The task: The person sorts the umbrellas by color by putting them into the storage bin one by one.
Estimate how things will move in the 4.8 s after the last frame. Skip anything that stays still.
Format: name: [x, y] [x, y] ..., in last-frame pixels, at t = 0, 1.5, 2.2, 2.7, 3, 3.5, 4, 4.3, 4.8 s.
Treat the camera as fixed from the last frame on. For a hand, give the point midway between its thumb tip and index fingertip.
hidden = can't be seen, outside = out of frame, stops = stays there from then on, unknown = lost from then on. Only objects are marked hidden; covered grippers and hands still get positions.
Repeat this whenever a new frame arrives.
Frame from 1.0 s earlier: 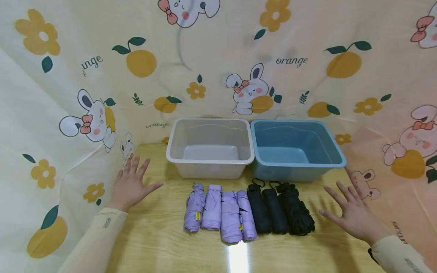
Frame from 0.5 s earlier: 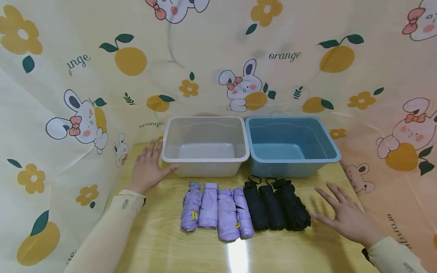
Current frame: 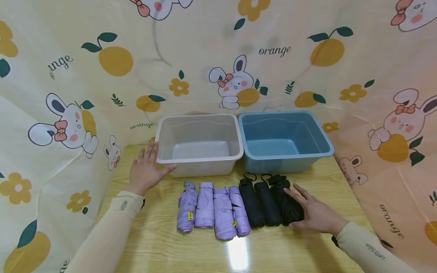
bulky black folded umbrella: [287, 202] [285, 201] [285, 200] [285, 200] [284, 200] [286, 200] [293, 202] [297, 203] [301, 200]
right hand: [291, 206] [287, 208] [288, 208] [287, 208] [288, 208] [289, 208] [295, 211] [300, 213] [302, 211]

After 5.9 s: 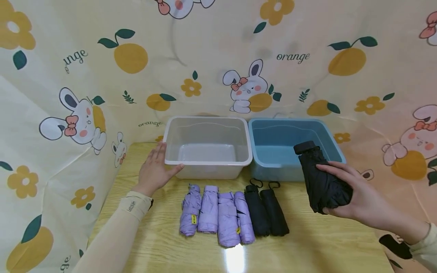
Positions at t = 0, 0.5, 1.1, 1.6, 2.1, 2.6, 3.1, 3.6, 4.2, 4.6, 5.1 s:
bulky black folded umbrella: [323, 180] [302, 150] [282, 141] [271, 148] [265, 152] stops
right hand: [323, 189] [304, 157] [282, 142] [271, 151] [266, 153] [265, 154] [263, 157] unknown

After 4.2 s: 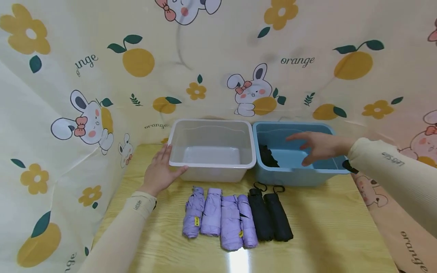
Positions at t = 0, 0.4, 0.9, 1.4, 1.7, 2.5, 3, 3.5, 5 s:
right hand: [295, 154] [313, 195] [290, 225] [281, 222] [280, 221] [279, 220] [279, 219] [280, 219] [286, 225]

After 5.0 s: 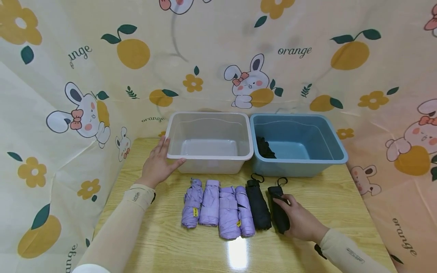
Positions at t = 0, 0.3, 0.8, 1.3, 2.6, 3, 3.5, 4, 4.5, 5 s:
slim black folded umbrella: [279, 209] [285, 213] [303, 203] [310, 172] [283, 141] [279, 144] [275, 150] stops
right hand: [282, 215] [288, 219] [305, 212] [312, 181] [285, 145] [281, 147] [278, 152] [275, 153] [277, 144] [286, 148]

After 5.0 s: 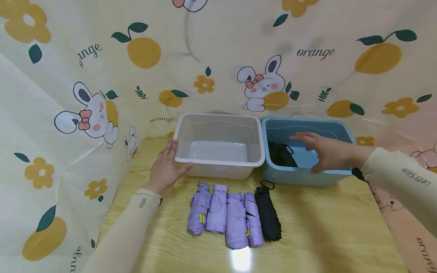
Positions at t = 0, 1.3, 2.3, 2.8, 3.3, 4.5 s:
right hand: [302, 156] [271, 223] stops

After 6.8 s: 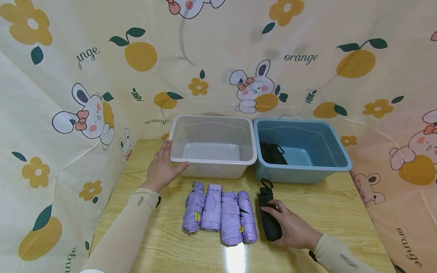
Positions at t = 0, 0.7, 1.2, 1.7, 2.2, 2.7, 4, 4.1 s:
slim black folded umbrella: [270, 215] [287, 216] [301, 208] [314, 184] [312, 153] [302, 141] [293, 150] [292, 150]
right hand: [269, 225] [285, 228] [300, 221] [312, 199] [311, 166] [303, 151] [294, 157] [294, 157]

